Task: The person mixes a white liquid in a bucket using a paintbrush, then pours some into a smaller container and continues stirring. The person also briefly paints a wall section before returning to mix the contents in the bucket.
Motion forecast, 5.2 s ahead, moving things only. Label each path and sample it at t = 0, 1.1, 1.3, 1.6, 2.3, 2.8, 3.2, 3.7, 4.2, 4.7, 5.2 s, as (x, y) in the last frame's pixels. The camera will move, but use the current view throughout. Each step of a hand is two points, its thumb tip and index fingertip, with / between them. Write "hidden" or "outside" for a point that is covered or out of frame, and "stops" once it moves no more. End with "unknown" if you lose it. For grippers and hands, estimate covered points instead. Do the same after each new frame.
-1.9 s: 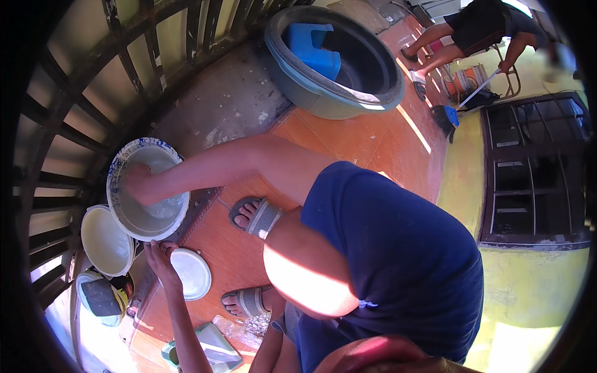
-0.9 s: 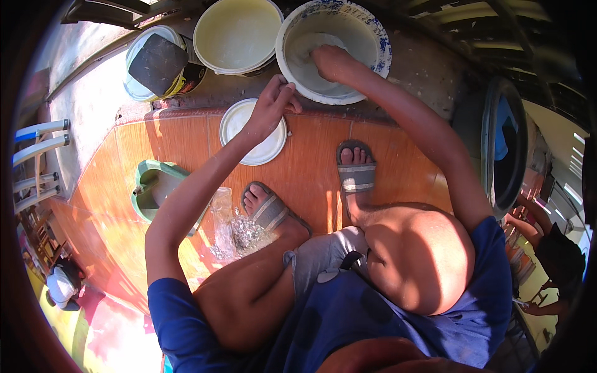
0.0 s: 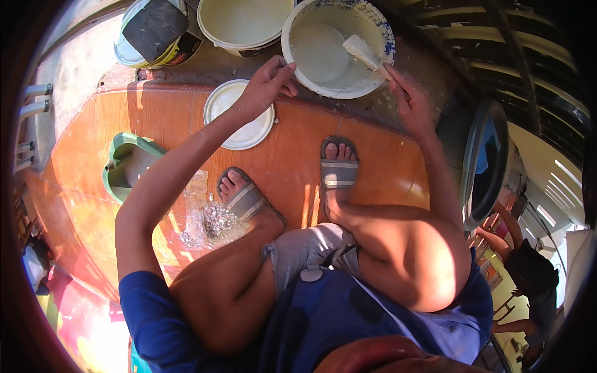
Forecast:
wooden-handled paintbrush: (367, 55) (397, 87) (382, 65) (377, 78) (406, 78) (392, 55) (390, 61) (355, 77) (361, 82) (318, 66) (307, 52)
left hand: (295, 65)/(296, 72) (296, 60)/(300, 65) (295, 60)/(300, 65) (295, 61)/(299, 66) (295, 60)/(299, 68) (296, 60)/(300, 67) (299, 61)/(301, 67) (298, 62)/(301, 67) (295, 62)/(298, 69) (280, 63)/(286, 61) (278, 63)/(286, 60)
right hand: (393, 83)/(388, 67) (417, 110)/(415, 91) (408, 85)/(398, 82) (404, 85)/(405, 100) (433, 90)/(421, 91) (414, 54)/(411, 54) (411, 53)/(412, 52) (377, 63)/(391, 67) (377, 73)/(386, 73) (318, 62)/(324, 67) (307, 59)/(306, 58)

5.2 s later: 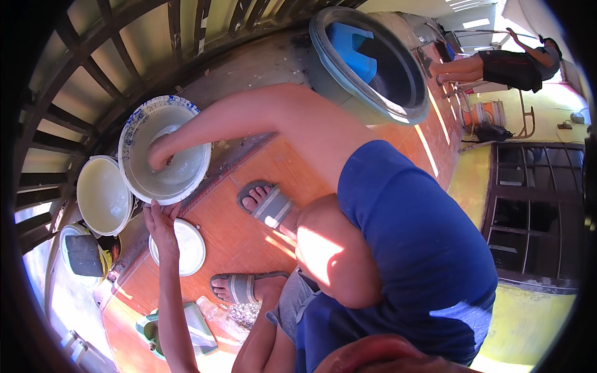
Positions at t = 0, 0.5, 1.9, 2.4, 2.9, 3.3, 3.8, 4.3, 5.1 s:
wooden-handled paintbrush: (169, 161) hidden (182, 175) (187, 165) (193, 155) (198, 147) hidden hidden (184, 155)
left hand: (153, 202)/(156, 191) (151, 202)/(155, 193) (157, 198)/(165, 197) (155, 202)/(163, 198) (159, 198)/(167, 198) stops
right hand: (173, 166)/(174, 164) (160, 166)/(157, 163) (184, 162)/(181, 163) (183, 162)/(178, 160) (159, 146)/(159, 144) (189, 141)/(187, 138) (163, 151)/(158, 145) (176, 131)/(176, 129) (191, 146)/(186, 146)

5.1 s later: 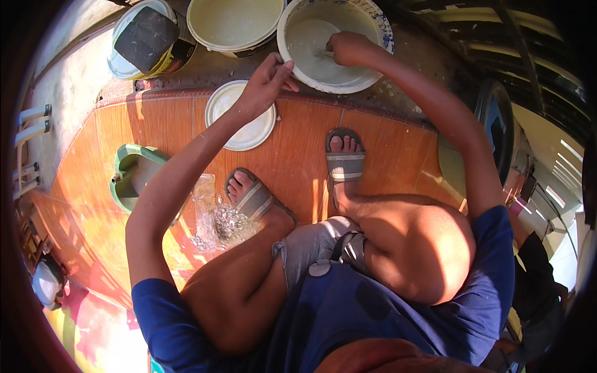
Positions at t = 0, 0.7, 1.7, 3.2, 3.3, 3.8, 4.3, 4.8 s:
wooden-handled paintbrush: (325, 54) (366, 59) (374, 61) (417, 67) (418, 59) (381, 79) (380, 65) (415, 75)
right hand: (340, 54)/(333, 49) (393, 79)/(383, 62) (398, 65)/(392, 75) (437, 78)/(430, 80) (439, 74)/(432, 73) (408, 90)/(404, 85) (405, 88)/(394, 71) (433, 99)/(428, 81)

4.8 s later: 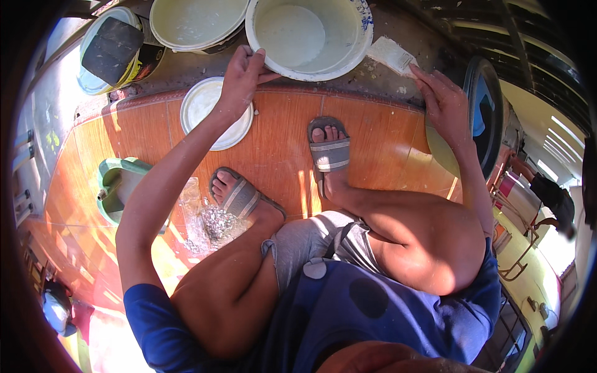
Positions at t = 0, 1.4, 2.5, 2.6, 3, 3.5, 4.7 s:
wooden-handled paintbrush: (396, 59) (370, 29) (328, 45) (325, 46) (283, 20) (314, 47) (287, 17)
right hand: (418, 83)/(412, 64) (401, 39)/(393, 37) (313, 22)/(314, 20) (321, 34)/(322, 33) (289, 21)/(292, 21) (317, 39)/(318, 38) (291, 18)/(296, 19)

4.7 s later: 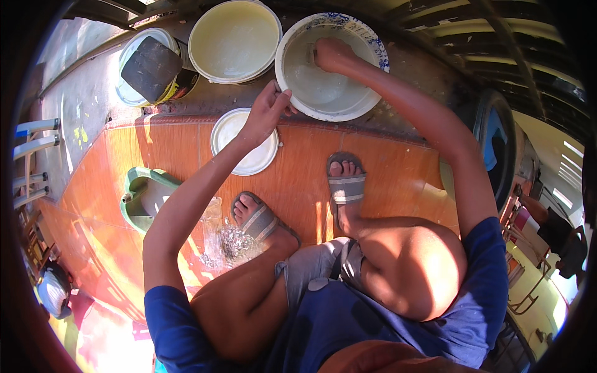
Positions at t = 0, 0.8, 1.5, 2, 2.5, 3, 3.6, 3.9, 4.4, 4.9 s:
wooden-handled paintbrush: (312, 55) (307, 61) (336, 62) (306, 83) (338, 69) (305, 77) (345, 82) (361, 87) (384, 106) (369, 83)
right hand: (316, 56)/(320, 57) (312, 61)/(317, 61) (346, 64)/(346, 62) (316, 83)/(314, 81) (343, 62)/(343, 58) (314, 76)/(315, 75) (369, 80)/(369, 90) (384, 110)/(376, 95) (405, 127)/(398, 111) (395, 90)/(385, 96)

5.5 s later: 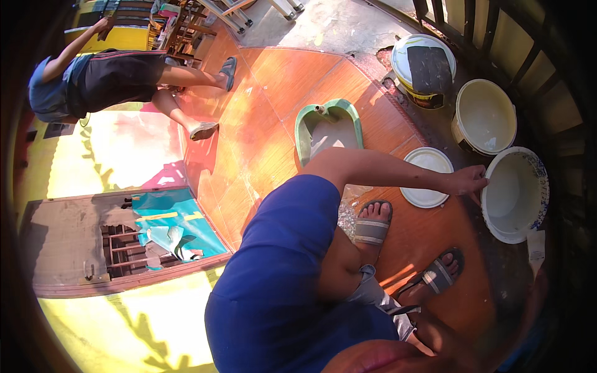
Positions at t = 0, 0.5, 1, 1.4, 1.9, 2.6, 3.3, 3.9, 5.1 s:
wooden-handled paintbrush: (536, 252) (515, 232) (540, 251) (515, 231) (545, 255) (522, 250) (522, 250) (502, 134) (492, 119)
right hand: (542, 268)/(540, 262) (516, 257)/(519, 244) (533, 276)/(536, 264) (536, 258)/(533, 251) (545, 275)/(543, 271) (520, 276)/(525, 263) (531, 266)/(523, 275) (518, 133)/(521, 142) (508, 116)/(512, 131)

